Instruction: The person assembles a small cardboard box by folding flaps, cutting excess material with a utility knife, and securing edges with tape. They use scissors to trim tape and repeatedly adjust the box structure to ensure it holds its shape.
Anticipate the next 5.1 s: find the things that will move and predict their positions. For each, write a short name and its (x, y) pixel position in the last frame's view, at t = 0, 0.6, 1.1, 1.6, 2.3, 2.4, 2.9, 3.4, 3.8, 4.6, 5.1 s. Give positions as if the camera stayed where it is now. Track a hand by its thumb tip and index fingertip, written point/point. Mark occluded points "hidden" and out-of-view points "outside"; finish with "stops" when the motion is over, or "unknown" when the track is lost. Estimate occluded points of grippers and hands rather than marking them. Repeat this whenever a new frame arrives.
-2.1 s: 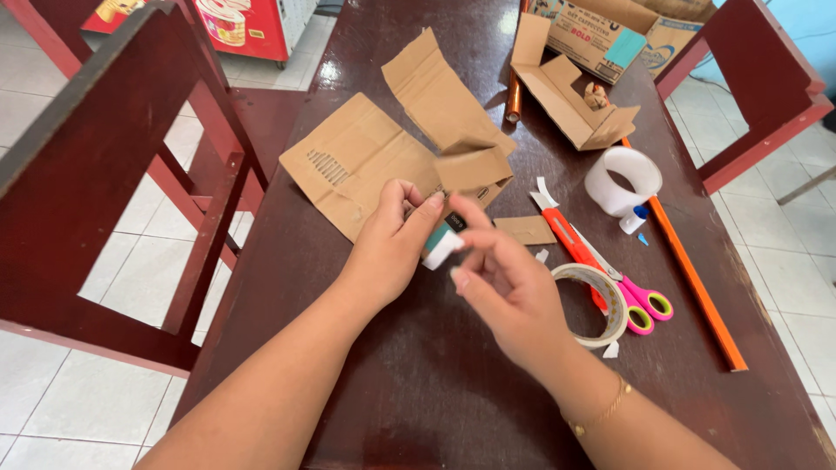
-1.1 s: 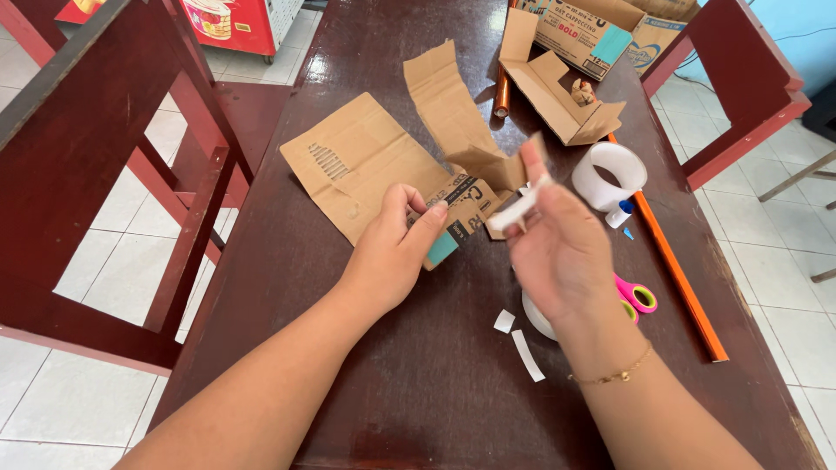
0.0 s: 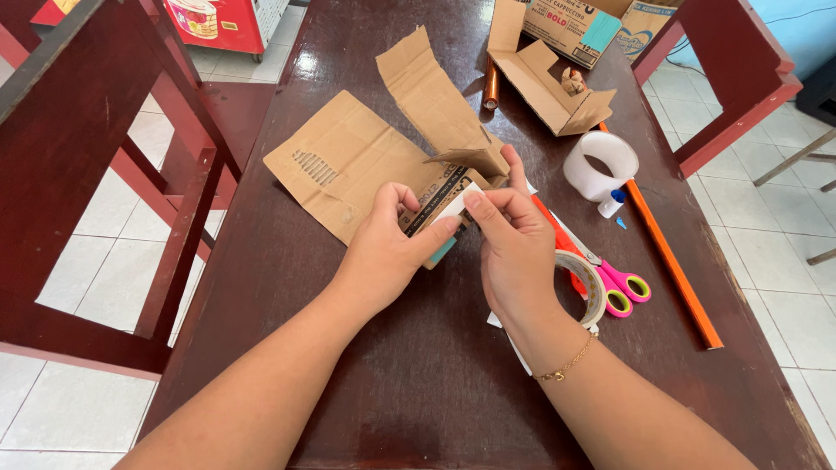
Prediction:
partly folded cardboard box with long flaps: (421, 170) (424, 169) (419, 169) (421, 169) (427, 156) (426, 155) (400, 174) (398, 176) (411, 177) (409, 183) (399, 177)
white double-sided tape strip: (455, 208) (455, 205) (450, 217) (448, 216) (455, 217) (455, 217) (438, 220) (442, 217) (448, 219) (448, 223) (451, 207)
left hand: (453, 222)/(413, 209) (447, 220)/(414, 213) (445, 230)/(416, 222) (440, 229)/(417, 226) (444, 233)/(415, 226) (442, 237)/(412, 225) (425, 231)/(392, 217) (430, 229)/(396, 216) (435, 235)/(403, 221) (433, 232)/(414, 224) (445, 257)/(419, 199)
right hand: (478, 200)/(475, 205) (458, 205)/(520, 163) (469, 198)/(463, 166) (470, 193)/(462, 168) (485, 201)/(509, 145) (484, 202)/(494, 154) (473, 229)/(472, 178) (527, 181)/(501, 217) (469, 219)/(480, 204) (463, 216)/(463, 200) (461, 220)/(464, 209)

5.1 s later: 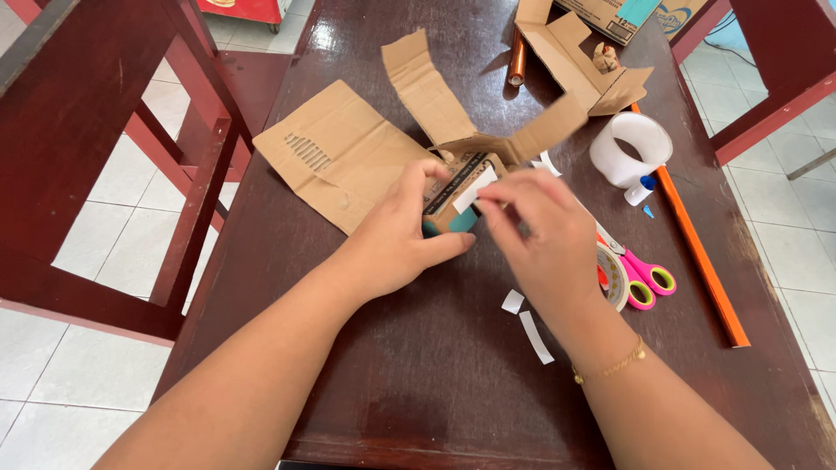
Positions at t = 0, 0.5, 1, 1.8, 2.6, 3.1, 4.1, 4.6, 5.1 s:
white double-sided tape strip: (474, 191) (470, 192) (471, 192) (469, 210) (467, 228) (464, 222) stops
left hand: (465, 244)/(440, 182) (460, 244)/(448, 166) (463, 244)/(447, 165) (453, 259)/(452, 177) (456, 266)/(460, 187) (455, 260)/(456, 182) stops
right hand: (484, 205)/(488, 193) (466, 225)/(466, 204) (469, 219)/(469, 204) (470, 227)/(473, 221) (469, 238)/(476, 234) (470, 235)/(474, 226) stops

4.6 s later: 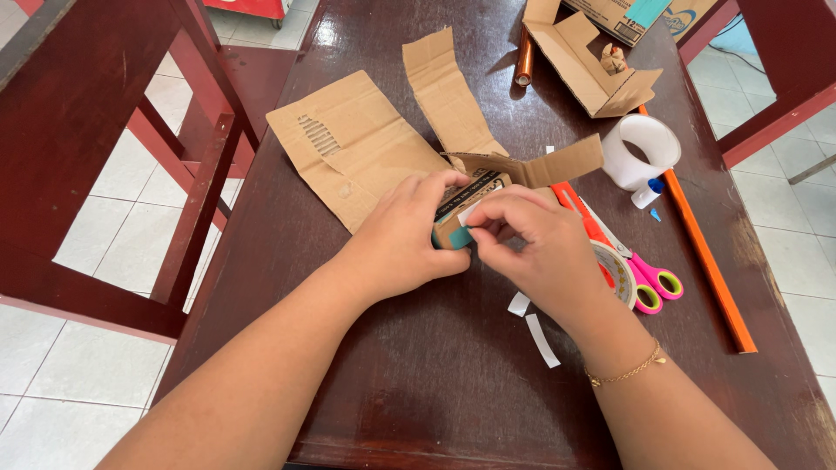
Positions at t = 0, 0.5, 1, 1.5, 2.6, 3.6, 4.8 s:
partly folded cardboard box with long flaps: (431, 162) (431, 162) (430, 160) (433, 162) (432, 157) (455, 169) (460, 169)
white double-sided tape strip: (470, 213) (469, 215) (469, 215) (478, 209) (558, 159) (655, 218) (655, 218)
left hand: (462, 253)/(461, 180) (460, 256)/(462, 179) (460, 256)/(460, 179) (460, 255)/(461, 179) (459, 250)/(460, 172) (446, 272)/(477, 195) (447, 280)/(467, 191)
right hand: (475, 235)/(478, 220) (473, 236)/(478, 223) (475, 232)/(481, 221) (487, 224)/(490, 215) (596, 161)/(604, 165) (504, 252)/(496, 167) (499, 249)/(490, 196)

